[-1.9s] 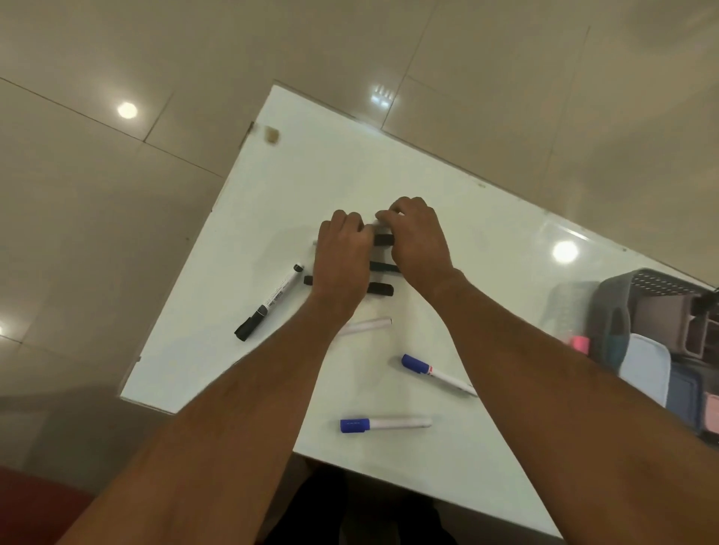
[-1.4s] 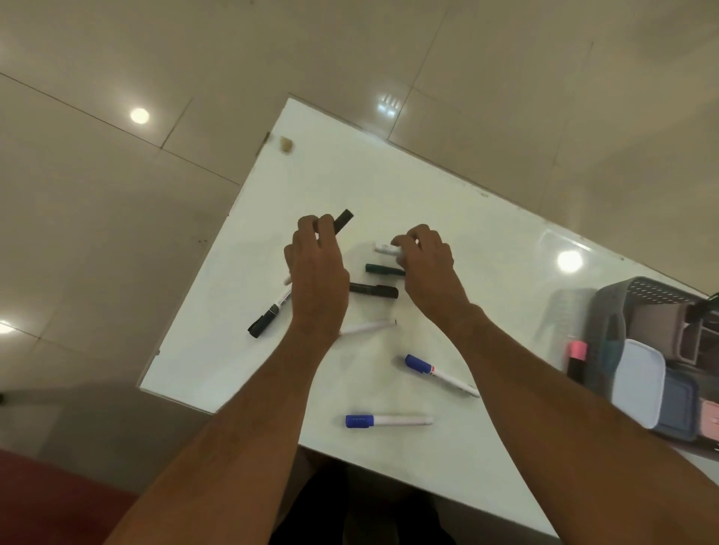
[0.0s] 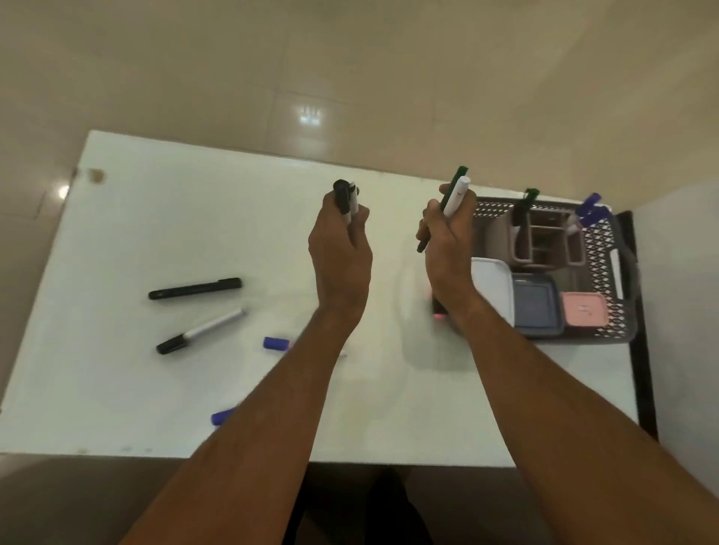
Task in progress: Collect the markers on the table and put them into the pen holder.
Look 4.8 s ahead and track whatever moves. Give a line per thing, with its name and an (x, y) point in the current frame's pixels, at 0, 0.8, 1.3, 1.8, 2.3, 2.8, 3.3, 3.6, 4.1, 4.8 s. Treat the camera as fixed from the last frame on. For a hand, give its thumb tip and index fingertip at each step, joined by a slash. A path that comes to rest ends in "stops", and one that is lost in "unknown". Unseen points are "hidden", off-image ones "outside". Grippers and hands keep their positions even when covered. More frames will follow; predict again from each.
white marker with blue cap: (452, 205) (639, 231) (593, 242) (593, 245) (594, 255) stops
white marker with black cap: (344, 202) (536, 214) (526, 233) (530, 236) (534, 239) hidden hidden hidden hidden hidden
dark green marker: (444, 207) (619, 221) (581, 234) (586, 236) (594, 237) stops
white marker with black cap: (354, 202) (548, 205) (538, 228) (531, 232) stops
white marker with black cap: (202, 330) (202, 330) (202, 330) (202, 330) (202, 330) (202, 330) (202, 330) (209, 327) (200, 313) (226, 291)
white marker with blue cap: (294, 346) (294, 346) (294, 346) (294, 346) (294, 346) (294, 346) (294, 346) (300, 346) (293, 360) (289, 371)
white marker with blue cap: (228, 416) (228, 416) (228, 416) (228, 416) (228, 416) (228, 416) (228, 416) (228, 416) (228, 416) (263, 381)
left hand: (353, 207)/(351, 195) (555, 211)/(539, 197) (534, 239)/(531, 210) (532, 248)/(526, 207) (547, 246)/(516, 218) (436, 240)/(421, 210) (232, 309)/(224, 289) (202, 350)/(203, 333) (181, 334)/(186, 325) (198, 307)/(208, 297)
right hand: (434, 204)/(437, 196) (625, 223)/(625, 220) (583, 239)/(600, 220) (583, 236)/(598, 221) (594, 236)/(623, 222) (500, 221)/(516, 194) (314, 300)/(308, 282) (290, 364)/(291, 341) (287, 375)/(259, 352) (276, 391)/(257, 374)

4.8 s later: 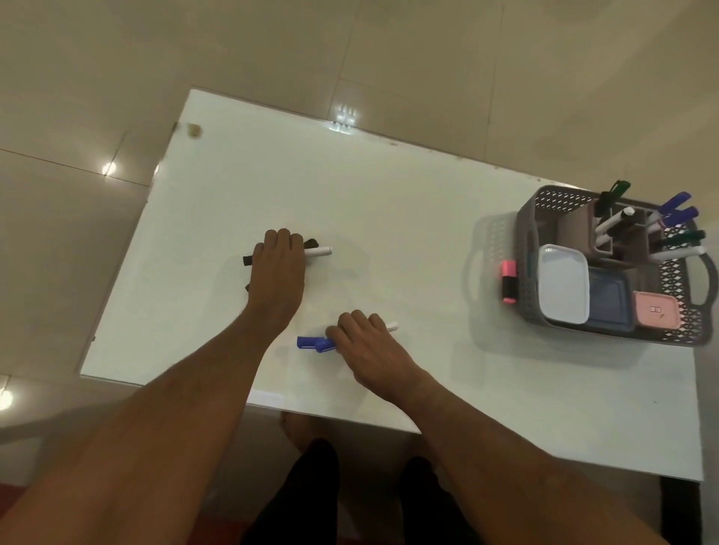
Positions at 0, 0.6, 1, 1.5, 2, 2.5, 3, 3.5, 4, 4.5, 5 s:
black marker: (281, 252) (416, 213) (595, 200) (693, 152) (655, 187) (635, 200) hidden hidden hidden hidden hidden
white marker with black cap: (304, 253) (410, 207) (587, 203) (705, 128) (666, 172) (649, 182) (642, 200) (668, 199) (664, 207) stops
white marker with blue cap: (357, 336) (470, 238) (694, 229) (693, 219) (637, 226) (631, 227) (634, 236) (651, 231) (647, 234) stops
white marker with blue cap: (335, 342) (482, 249) (703, 244) (706, 233) (655, 235) (653, 234) (654, 244) (665, 244) (659, 248) (652, 252) (652, 252)
left hand: (280, 264)/(290, 256) (412, 230)/(420, 211) (621, 206)/(603, 197) (712, 157)/(718, 139) (666, 201)/(673, 188) (640, 211)/(658, 197) (639, 216)/(663, 209) (660, 210)/(678, 195) (644, 175)/(669, 156) (505, 213)/(519, 189) (494, 268)/(506, 253)
right hand: (344, 353)/(329, 335) (472, 247)/(464, 243) (693, 227)/(706, 218) (696, 225)/(706, 210) (645, 232)/(651, 209) (642, 235)/(650, 210) (637, 242)/(650, 214) (652, 236)/(667, 207) (688, 207)/(711, 184) (541, 234)/(548, 200) (484, 304)/(495, 277)

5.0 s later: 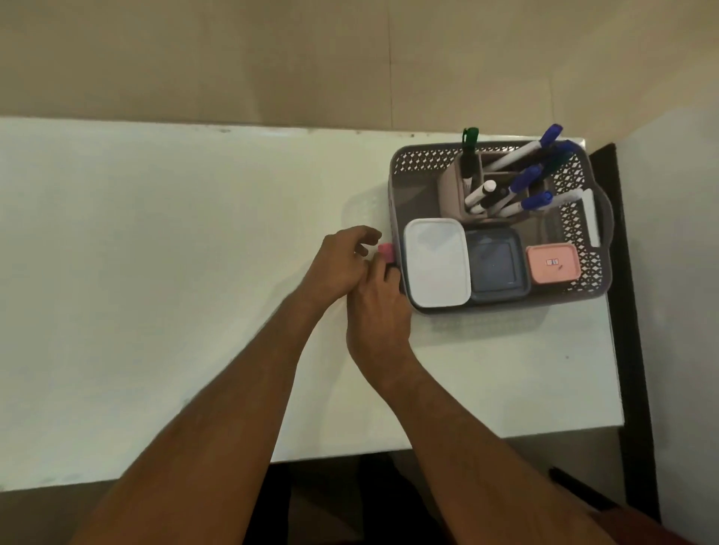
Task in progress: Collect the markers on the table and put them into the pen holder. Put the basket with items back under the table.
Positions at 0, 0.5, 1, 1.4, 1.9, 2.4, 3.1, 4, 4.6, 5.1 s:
gray plastic basket: (499, 227) (499, 227) (499, 227) (499, 227) (499, 227) (499, 227) (499, 227) (509, 224) (526, 216) outside
pink highlighter: (386, 253) (379, 254) (365, 257) (415, 189) (555, 127) (524, 170) hidden (497, 189) (518, 168) outside
white marker with blue cap: (561, 200) (561, 200) (561, 200) (561, 200) hidden hidden hidden (564, 197) (591, 181) outside
dark green marker: (550, 165) (550, 165) (550, 165) (550, 165) hidden hidden hidden (554, 161) (580, 143) outside
white marker with black cap: (480, 194) (480, 194) (480, 194) (480, 194) hidden hidden hidden (477, 191) (491, 165) outside
white marker with black cap: (522, 151) (522, 151) (522, 151) (522, 151) hidden hidden hidden (529, 151) (563, 122) outside
white marker with blue cap: (513, 190) (513, 190) (513, 190) (513, 190) hidden hidden hidden (529, 193) (554, 173) outside
white marker with blue cap: (524, 205) (524, 205) (524, 205) (524, 205) hidden hidden hidden (542, 205) (568, 189) outside
left hand: (361, 258)/(376, 236) (367, 260)/(378, 243) (362, 253)/(375, 244) (411, 170)/(417, 165) (545, 122)/(553, 101) (513, 175)/(517, 166) (509, 156)/(519, 150) (418, 216)/(411, 188) (425, 194)/(425, 164) (574, 52)/outside
right hand: (361, 301)/(367, 267) (366, 302)/(376, 262) (365, 297)/(371, 261) (413, 210)/(422, 166) (554, 121)/(568, 98) (533, 180)/(529, 159) (546, 161)/(549, 144) (604, 213)/(593, 199) (639, 215)/(623, 195) outside

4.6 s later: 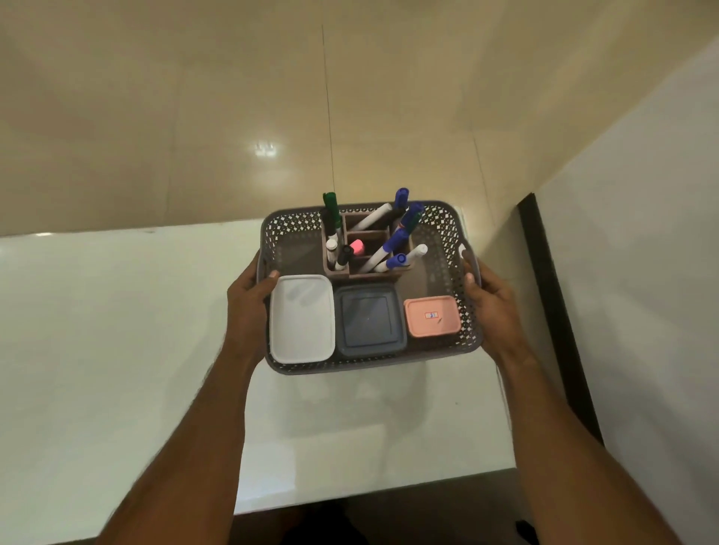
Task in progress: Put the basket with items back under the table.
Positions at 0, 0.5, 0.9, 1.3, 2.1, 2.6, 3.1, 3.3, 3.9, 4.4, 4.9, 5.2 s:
gray plastic basket: (368, 285) (392, 246) (518, 206) (659, 129) outside outside outside outside (183, 37) (283, 74) (338, 51) (351, 94)
pink highlighter: (355, 249) (377, 181) (493, 141) (625, 61) outside outside outside outside (132, 42) (282, 80) (358, 53) (365, 100)
white marker with blue cap: (413, 255) (481, 192) (633, 119) outside outside outside outside outside outside (168, 47) (292, 45) (321, 95)
dark green marker: (409, 224) (472, 132) (594, 68) outside outside outside outside outside hidden hidden hidden hidden
white marker with black cap: (331, 249) (334, 178) (455, 141) (591, 57) outside outside outside outside (176, 107) (334, 116) (396, 67) (392, 112)
white marker with black cap: (379, 214) (411, 126) (514, 79) outside outside outside outside outside (34, 46) (224, 117) (339, 85) (353, 123)
white marker with blue cap: (384, 251) (425, 185) (548, 136) (693, 37) outside outside outside outside (99, 18) (233, 80) (322, 59) (340, 104)
white marker with blue cap: (391, 264) (436, 203) (568, 148) outside outside outside outside outside (114, 8) (230, 77) (316, 59) (333, 102)
left hand: (277, 278)/(279, 253) (235, 221)/(248, 185) (363, 206)/(366, 160) (496, 147)/(489, 102) outside outside outside outside (278, 118)/(238, 145) (424, 97)/(418, 134) (454, 49)/(450, 72) (434, 89)/(435, 107)
right hand: (468, 276)/(458, 259) (551, 237)/(531, 208) (665, 169)/(636, 144) outside outside outside outside outside outside (100, 0)/(92, 21) (204, 16)/(210, 37) (261, 79)/(267, 93)

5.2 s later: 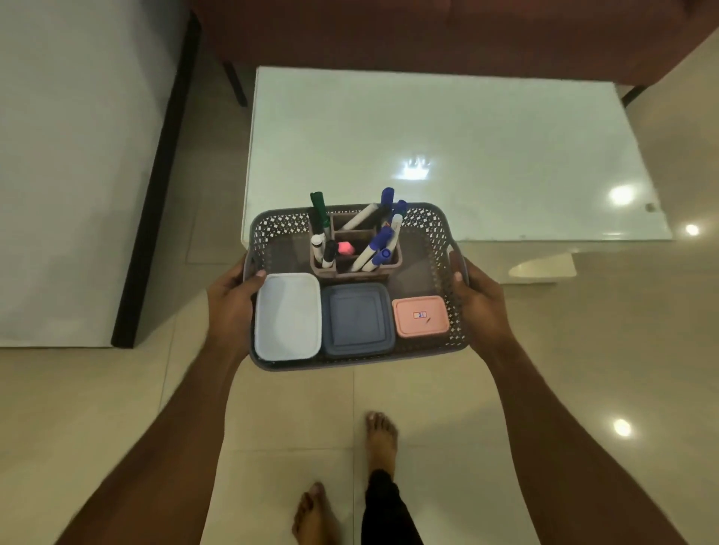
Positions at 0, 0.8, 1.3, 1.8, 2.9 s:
gray plastic basket: (356, 284) (341, 315) (347, 273) (350, 258) (350, 255)
pink highlighter: (346, 249) (334, 295) (341, 255) (345, 241) (345, 239)
white marker with blue cap: (394, 233) (361, 286) (365, 249) (368, 237) (365, 237)
white marker with black cap: (317, 247) (318, 293) (327, 251) (332, 235) (333, 236)
white marker with black cap: (362, 216) (342, 278) (350, 241) (351, 230) hidden
white marker with blue cap: (372, 249) (348, 295) (354, 255) (356, 241) (355, 240)
white marker with blue cap: (377, 261) (352, 300) (357, 259) (359, 244) (358, 242)
left hand: (263, 276)/(266, 259) (290, 312)/(293, 301) (302, 269)/(306, 263) (308, 254)/(310, 248) (341, 277)/(331, 259)
right hand: (453, 277)/(446, 255) (397, 310)/(392, 301) (396, 269)/(392, 262) (398, 250)/(393, 246) (361, 277)/(373, 259)

